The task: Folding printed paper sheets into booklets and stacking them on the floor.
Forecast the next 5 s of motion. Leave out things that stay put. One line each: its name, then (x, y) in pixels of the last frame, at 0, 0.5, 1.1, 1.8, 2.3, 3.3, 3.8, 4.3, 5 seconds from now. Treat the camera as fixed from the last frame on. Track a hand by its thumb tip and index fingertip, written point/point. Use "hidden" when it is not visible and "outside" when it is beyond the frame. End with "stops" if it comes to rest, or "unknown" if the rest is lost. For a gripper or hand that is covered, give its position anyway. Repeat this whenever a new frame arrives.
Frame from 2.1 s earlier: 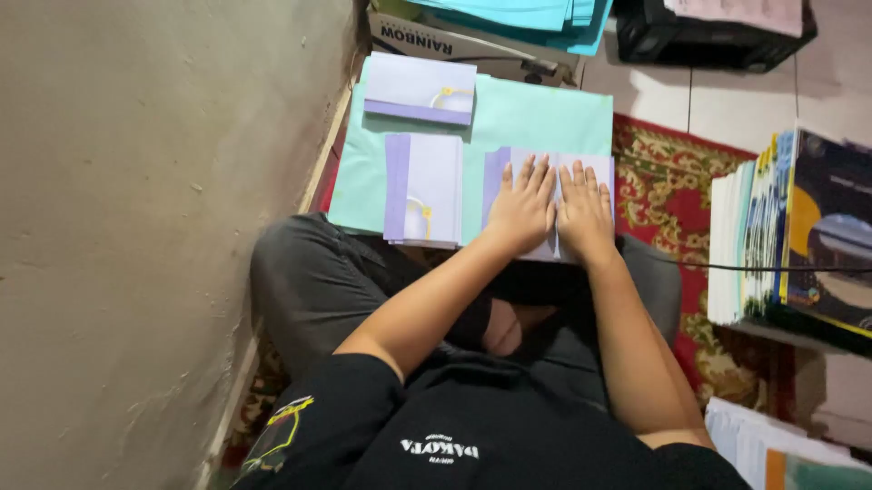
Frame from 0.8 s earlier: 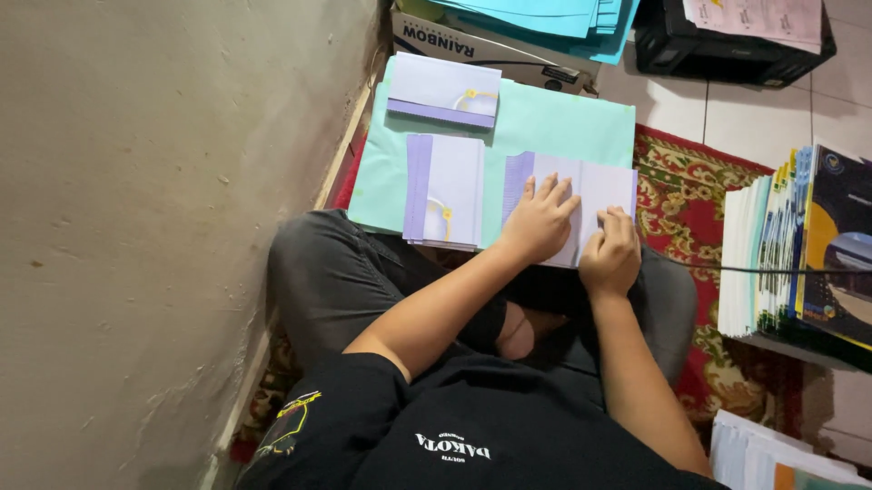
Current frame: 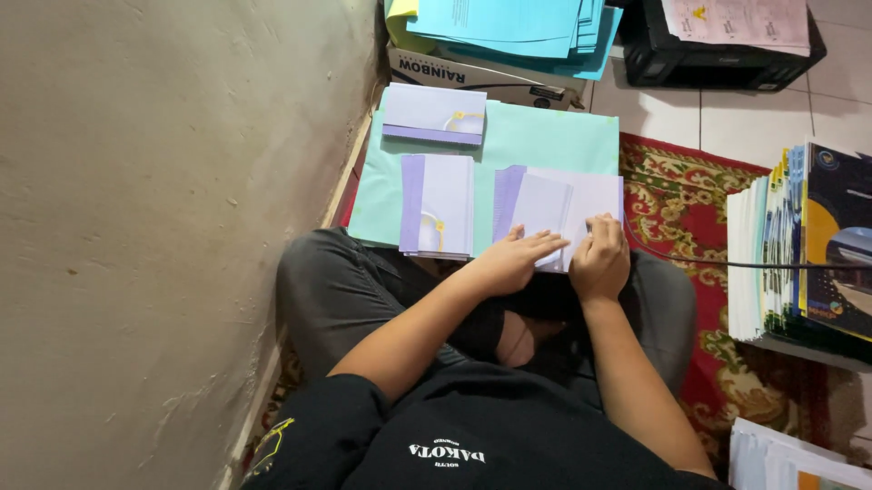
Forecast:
lavender printed paper sheet: (537, 220) (439, 203) stops
lavender printed paper sheet: (594, 197) (594, 197) (567, 214) (538, 208) (534, 215) stops
left hand: (528, 264)/(565, 241) (481, 247)/(488, 220) (569, 241)/(570, 204) (557, 241)/(565, 205) (559, 235)/(561, 201) (556, 218)/(559, 182) (555, 218)/(559, 180) (552, 216)/(555, 180) (557, 208)/(565, 174)
right hand: (593, 237)/(587, 224) (585, 239)/(589, 226) (604, 237)/(628, 216) (574, 224)/(565, 203) (564, 244)/(566, 213) (562, 217)/(566, 185) (564, 207)/(566, 178) (562, 215)/(558, 183) (566, 218)/(567, 183)

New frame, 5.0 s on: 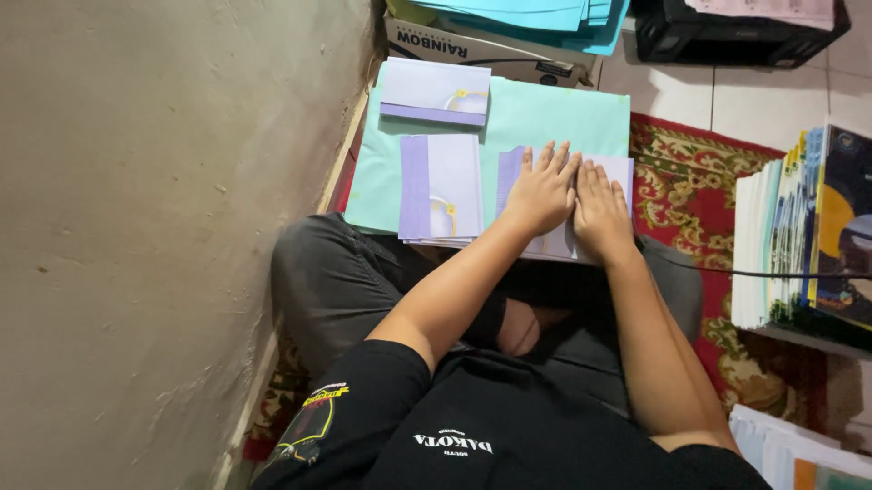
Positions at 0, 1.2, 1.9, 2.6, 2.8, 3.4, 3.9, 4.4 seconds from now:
lavender printed paper sheet: (541, 204) (545, 204) (543, 207) (545, 203) (546, 206) (443, 183) stops
lavender printed paper sheet: (614, 170) (614, 170) (614, 170) (614, 170) (614, 170) (614, 170) (594, 193) (554, 188)
left hand: (569, 193)/(579, 157) (575, 192)/(589, 160) (565, 189)/(573, 160) (573, 274)/(584, 219) (542, 261)/(572, 239) (500, 244)/(500, 209) (579, 228)/(586, 192) (573, 194)/(571, 164)
right hand: (577, 203)/(580, 167) (581, 235)/(584, 200) (578, 244)/(583, 211) (601, 202)/(590, 193) (598, 201)/(590, 191) (598, 209)/(599, 198) (614, 220)/(640, 205) (590, 215)/(581, 193)

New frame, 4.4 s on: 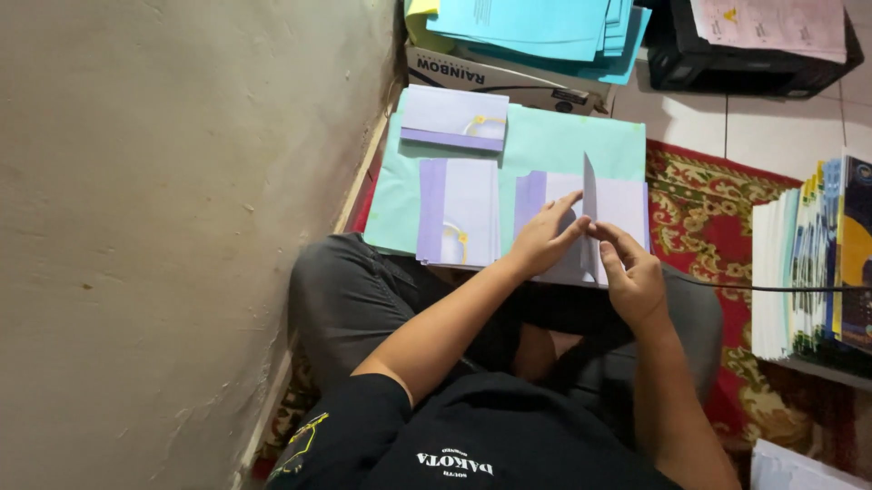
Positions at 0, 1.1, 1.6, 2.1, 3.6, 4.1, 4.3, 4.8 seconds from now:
lavender printed paper sheet: (575, 229) (575, 222) (564, 223) (558, 222) (558, 232) stops
left hand: (586, 222)/(583, 192) (595, 232)/(592, 206) (582, 221)/(587, 202) (561, 219)/(566, 189) (574, 209)/(571, 177) stops
right hand: (603, 243)/(594, 221) (598, 241)/(600, 223) (587, 246)/(595, 226) (583, 254)/(587, 225) (585, 226)/(583, 194) (590, 271)/(585, 229) (592, 264)/(590, 224) (589, 261)/(589, 226)

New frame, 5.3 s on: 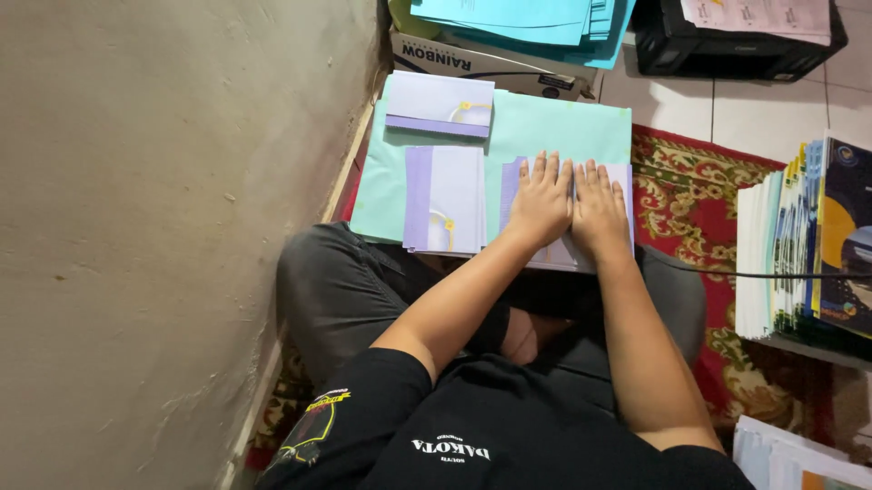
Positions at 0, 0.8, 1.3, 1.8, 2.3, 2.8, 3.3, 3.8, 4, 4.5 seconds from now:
right hand: (576, 201)/(577, 167) (583, 232)/(581, 196) (578, 203)/(579, 171) (579, 245)/(570, 204) (579, 240)/(572, 202) (572, 198)/(576, 166) (578, 223)/(581, 191) (578, 238)/(579, 205) (580, 233)/(579, 202) (584, 225)/(584, 193)

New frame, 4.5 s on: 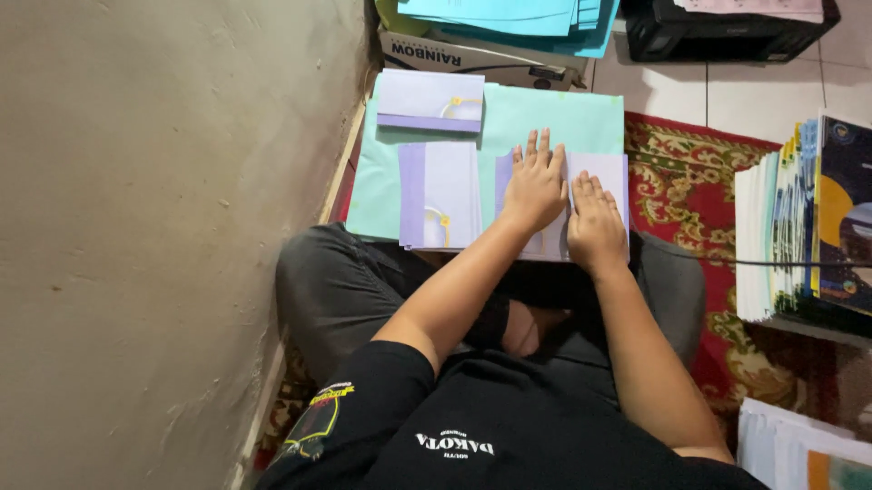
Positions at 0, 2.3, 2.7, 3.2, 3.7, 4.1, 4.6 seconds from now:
lavender printed paper sheet: (535, 206) (448, 185) (434, 197) (426, 202) stops
lavender printed paper sheet: (602, 169) (602, 169) (602, 169) (566, 205) (562, 201) (550, 202) (553, 201)
left hand: (561, 182)/(560, 147) (469, 222)/(504, 199) (501, 259)/(508, 208) (560, 233)/(567, 201) (565, 229)/(570, 204) (566, 207)/(560, 188) (560, 205)/(562, 190)
right hand: (575, 213)/(574, 181) (817, 410)/(844, 377) (586, 249)/(606, 213) (595, 220)/(629, 199) (606, 213)/(618, 184) (577, 229)/(572, 201) (561, 230)/(565, 209)

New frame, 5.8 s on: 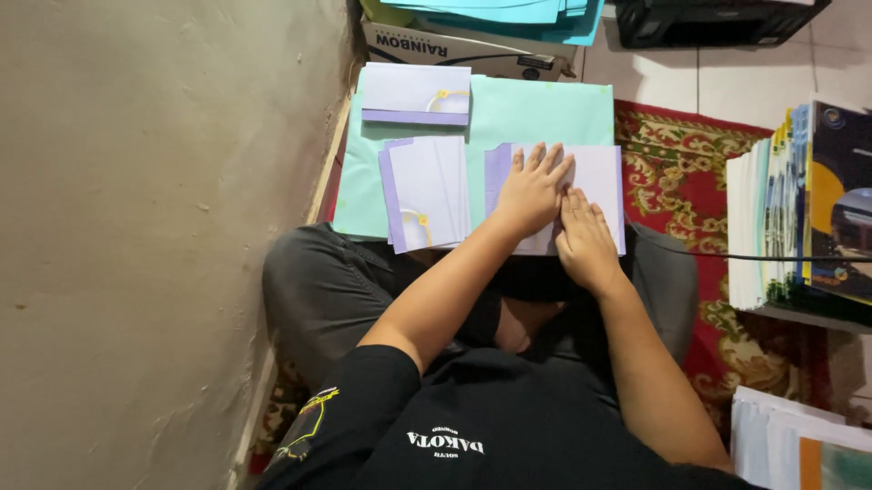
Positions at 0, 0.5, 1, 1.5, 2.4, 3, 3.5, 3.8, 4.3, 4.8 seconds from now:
left hand: (565, 189)/(572, 160) (551, 185)/(553, 147) (550, 183)/(551, 145) (550, 185)/(551, 147) (551, 183)/(550, 145) (554, 184)/(564, 150) (548, 179)/(548, 147) (549, 179)/(546, 146) (554, 183)/(553, 147) (553, 182)/(555, 148)
right hand: (561, 232)/(563, 197) (572, 234)/(559, 194) (568, 226)/(566, 189) (565, 211)/(564, 177) (566, 216)/(562, 181) (566, 246)/(561, 209) (566, 227)/(557, 190) (564, 206)/(555, 169) (565, 230)/(557, 196) (567, 235)/(563, 200)

